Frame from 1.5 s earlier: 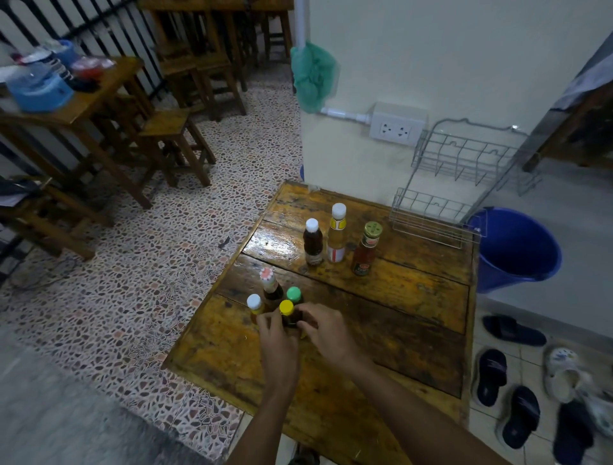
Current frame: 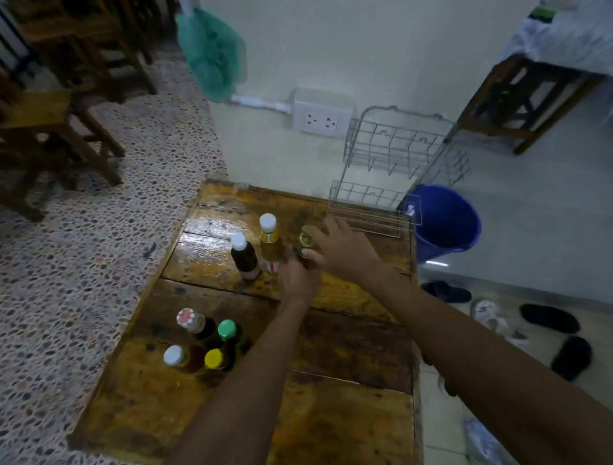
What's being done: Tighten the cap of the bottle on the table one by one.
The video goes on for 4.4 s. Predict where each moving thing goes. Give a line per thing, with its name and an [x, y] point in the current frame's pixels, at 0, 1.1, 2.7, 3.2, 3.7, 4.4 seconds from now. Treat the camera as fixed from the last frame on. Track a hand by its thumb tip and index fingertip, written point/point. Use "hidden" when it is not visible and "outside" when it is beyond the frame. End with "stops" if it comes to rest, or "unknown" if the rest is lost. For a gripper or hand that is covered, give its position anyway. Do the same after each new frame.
red sauce bottle with gold cap: [306, 251] [333, 339] [259, 333] [260, 326] stops
tall amber bottle with white cap and yellow neck label: [272, 246] [272, 246] [272, 246] [272, 246] [272, 246] [308, 258]
left hand: [314, 260]/[300, 255] [356, 347]/[347, 331] [273, 341]/[258, 326] [270, 339]/[257, 326] [311, 351]/[293, 360] [334, 266]/[293, 254]
right hand: [306, 249]/[309, 226] [326, 319]/[342, 308] [245, 345]/[252, 321] [247, 343]/[254, 312] [264, 270]/[274, 246] [307, 244]/[319, 237]

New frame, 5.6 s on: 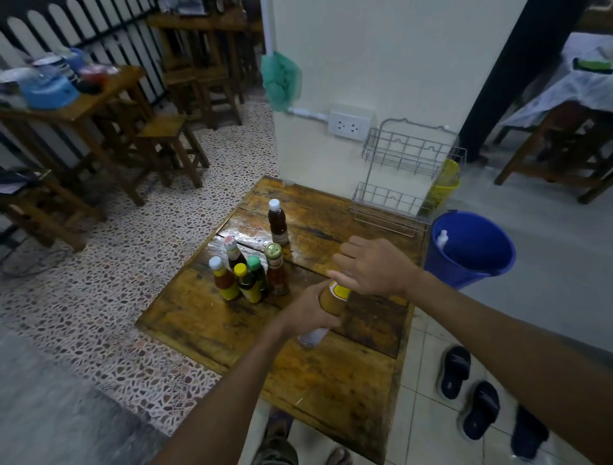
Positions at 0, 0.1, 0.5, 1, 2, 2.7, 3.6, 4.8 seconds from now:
tall amber bottle with white cap and yellow neck label: [329, 306] [326, 302] [321, 292] [278, 285] [267, 283] [268, 289] stops
small dark brown bottle with white cap: [278, 223] [278, 223] [278, 223] [278, 223] [278, 223] [278, 223] [301, 237] [332, 284]
left hand: [343, 320]/[348, 295] [339, 318]/[343, 296] [335, 308]/[331, 288] [292, 294]/[284, 271] [268, 298]/[265, 284] [271, 332]/[253, 308] [287, 336]/[277, 323] [350, 294]/[346, 281]
right hand: [330, 263]/[350, 266] [329, 255]/[349, 265] [323, 248]/[349, 268] [269, 289]/[276, 269] [257, 286]/[266, 266] [287, 225]/[297, 210] [297, 233]/[309, 225] [334, 252]/[352, 267]

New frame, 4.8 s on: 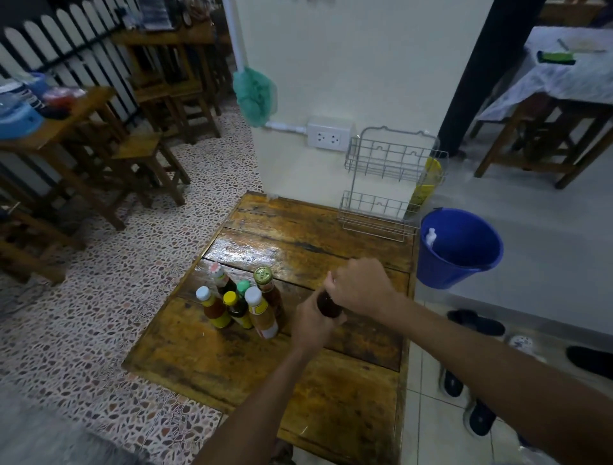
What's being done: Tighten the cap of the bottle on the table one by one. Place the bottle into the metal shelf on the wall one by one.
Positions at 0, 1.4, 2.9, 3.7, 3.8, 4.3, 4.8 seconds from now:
small dark brown bottle with white cap: [328, 305] [326, 305] [309, 312] [341, 214] [341, 205] [344, 200] [353, 196]
left hand: [347, 315]/[342, 301] [348, 311]/[338, 294] [304, 314]/[309, 302] [342, 222]/[341, 205] [342, 211]/[343, 196] [349, 205]/[348, 195] [357, 199]/[350, 191]
right hand: [327, 273]/[347, 288] [320, 279]/[342, 288] [300, 316]/[306, 292] [343, 216]/[348, 190] [345, 206]/[349, 179] [351, 199]/[355, 180] [356, 201]/[363, 181]

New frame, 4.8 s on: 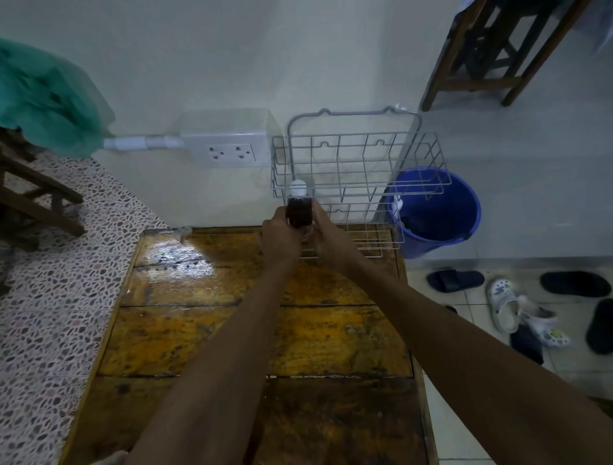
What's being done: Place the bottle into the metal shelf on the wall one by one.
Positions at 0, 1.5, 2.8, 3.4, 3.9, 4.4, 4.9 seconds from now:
tall amber bottle with white cap and yellow neck label: hidden outside [324, 234] [331, 210] [327, 206] [324, 209] [319, 210]
left hand: [308, 226]/[293, 213] outside [320, 239]/[307, 229] [327, 196]/[311, 186] [322, 191]/[300, 176] [315, 194]/[297, 182] [314, 196]/[291, 177]
right hand: [308, 230]/[310, 195] outside/[212, 453] [336, 256]/[338, 224] [331, 227]/[337, 212] [324, 218]/[332, 211] [326, 229]/[331, 202] [314, 229]/[326, 208]

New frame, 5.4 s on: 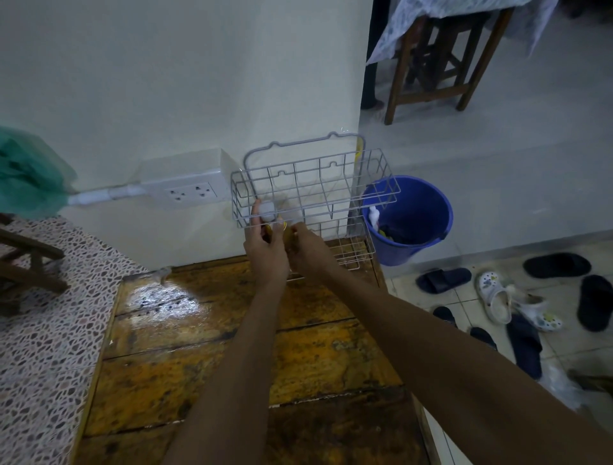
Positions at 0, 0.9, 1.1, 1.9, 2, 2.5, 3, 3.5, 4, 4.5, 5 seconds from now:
tall amber bottle with white cap and yellow neck label: [286, 235] [286, 240] [284, 240] [278, 239] [282, 236] [302, 249] [300, 260] [247, 115] [237, 145] [238, 157] [236, 159]
left hand: [279, 219]/[261, 198] [277, 236]/[264, 221] [282, 246]/[261, 230] [276, 251]/[251, 234] [275, 237]/[258, 228] [313, 243]/[294, 228] [311, 256]/[292, 234] outside/[206, 13] [229, 74]/[214, 79] [237, 113]/[214, 104] [234, 115]/[211, 118]
right hand: [284, 254]/[292, 234] [291, 257]/[297, 233] [288, 258]/[295, 240] [273, 253]/[281, 228] [280, 254]/[282, 227] [292, 253]/[299, 236] [296, 272]/[299, 237] [231, 139]/[255, 68] [233, 164]/[249, 123] [233, 185]/[252, 142] [230, 180]/[246, 146]

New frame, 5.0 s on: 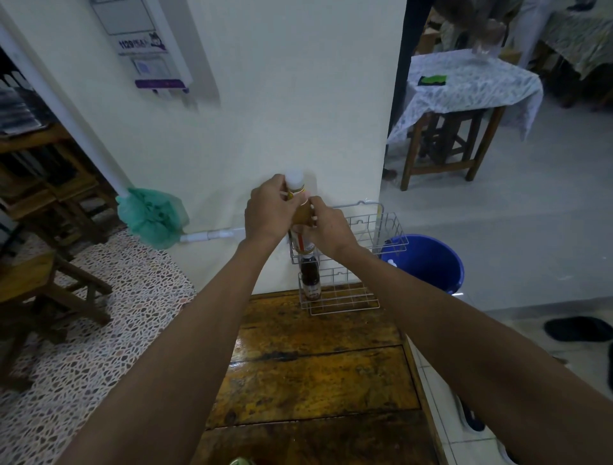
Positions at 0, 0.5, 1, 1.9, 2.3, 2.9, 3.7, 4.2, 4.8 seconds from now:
red sauce bottle with gold cap: [242, 462] [242, 462] [242, 462] outside outside [356, 198] [325, 212] [327, 217] [328, 220]
tall amber bottle with white cap and yellow neck label: [301, 216] [302, 219] [302, 222] [302, 229] stops
left hand: [307, 192]/[292, 192] [308, 189]/[293, 193] [308, 201]/[294, 200] outside/[243, 428] outside/[268, 447] [364, 171]/[352, 136] [328, 189]/[319, 167] [325, 187]/[319, 173] [324, 188]/[322, 168]
right hand: [295, 228]/[305, 208] [294, 233]/[307, 210] [295, 236]/[309, 214] outside/[271, 422] outside [352, 224]/[366, 185] [322, 230]/[331, 208] stops

